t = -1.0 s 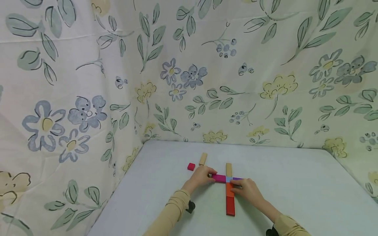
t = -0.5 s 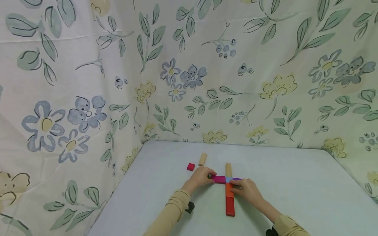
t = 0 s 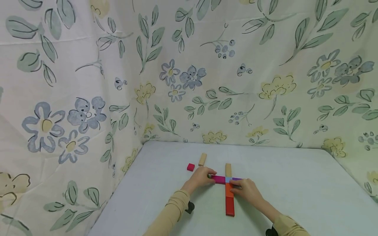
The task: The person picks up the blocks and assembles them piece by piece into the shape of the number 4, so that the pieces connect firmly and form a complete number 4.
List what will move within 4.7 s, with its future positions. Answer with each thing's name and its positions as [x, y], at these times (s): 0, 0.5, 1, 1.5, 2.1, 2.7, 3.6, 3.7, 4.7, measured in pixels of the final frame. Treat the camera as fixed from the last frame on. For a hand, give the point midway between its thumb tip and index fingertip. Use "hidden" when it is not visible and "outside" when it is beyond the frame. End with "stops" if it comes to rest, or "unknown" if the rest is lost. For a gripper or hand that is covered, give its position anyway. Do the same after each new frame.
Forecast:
small green block: hidden [206, 178] [206, 178] [205, 177] [205, 177] [205, 177] [203, 168] [203, 167] [206, 175]
left hand: [216, 179] [214, 172] [207, 168] [204, 176] [204, 178] [204, 178] [202, 168] [202, 167] [205, 175]

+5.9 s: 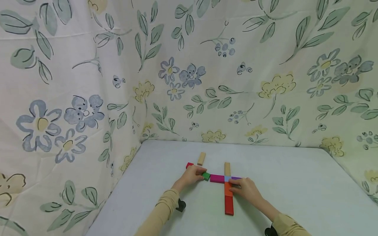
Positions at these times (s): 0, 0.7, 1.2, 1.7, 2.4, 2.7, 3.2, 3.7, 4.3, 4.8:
left hand: [205, 175] [206, 175] [206, 175] [205, 169] [191, 156] [190, 155] [199, 162] [200, 168] [201, 159] [201, 159]

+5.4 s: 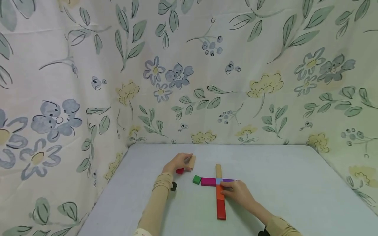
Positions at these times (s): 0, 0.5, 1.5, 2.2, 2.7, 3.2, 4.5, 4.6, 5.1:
plain wooden rectangular block: [191, 163] [192, 164] [192, 154] [202, 157] [201, 164] [201, 168] stops
left hand: [192, 163] [192, 163] [192, 154] [202, 157] [202, 165] [202, 168] [202, 170] stops

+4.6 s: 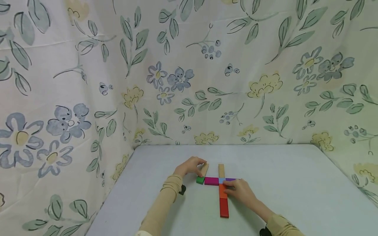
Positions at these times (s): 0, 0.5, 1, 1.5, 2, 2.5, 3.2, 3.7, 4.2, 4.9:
small red block: [184, 171] [184, 171] [184, 171] [184, 171] [184, 171] [184, 171] [183, 170] [184, 170] [184, 170] [188, 162]
left hand: [205, 170] [205, 171] [205, 171] [202, 165] [188, 157] [180, 165] [183, 171] [182, 171] [183, 172] [186, 163]

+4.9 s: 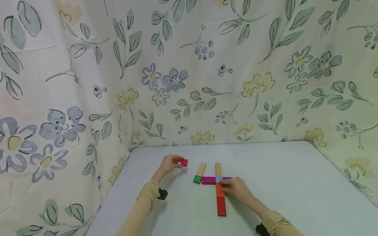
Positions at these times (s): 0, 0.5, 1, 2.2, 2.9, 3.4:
small red block: [184, 163] [192, 155] [200, 156] [204, 158] stops
left hand: [183, 164] [191, 156] [198, 157] [203, 158] stops

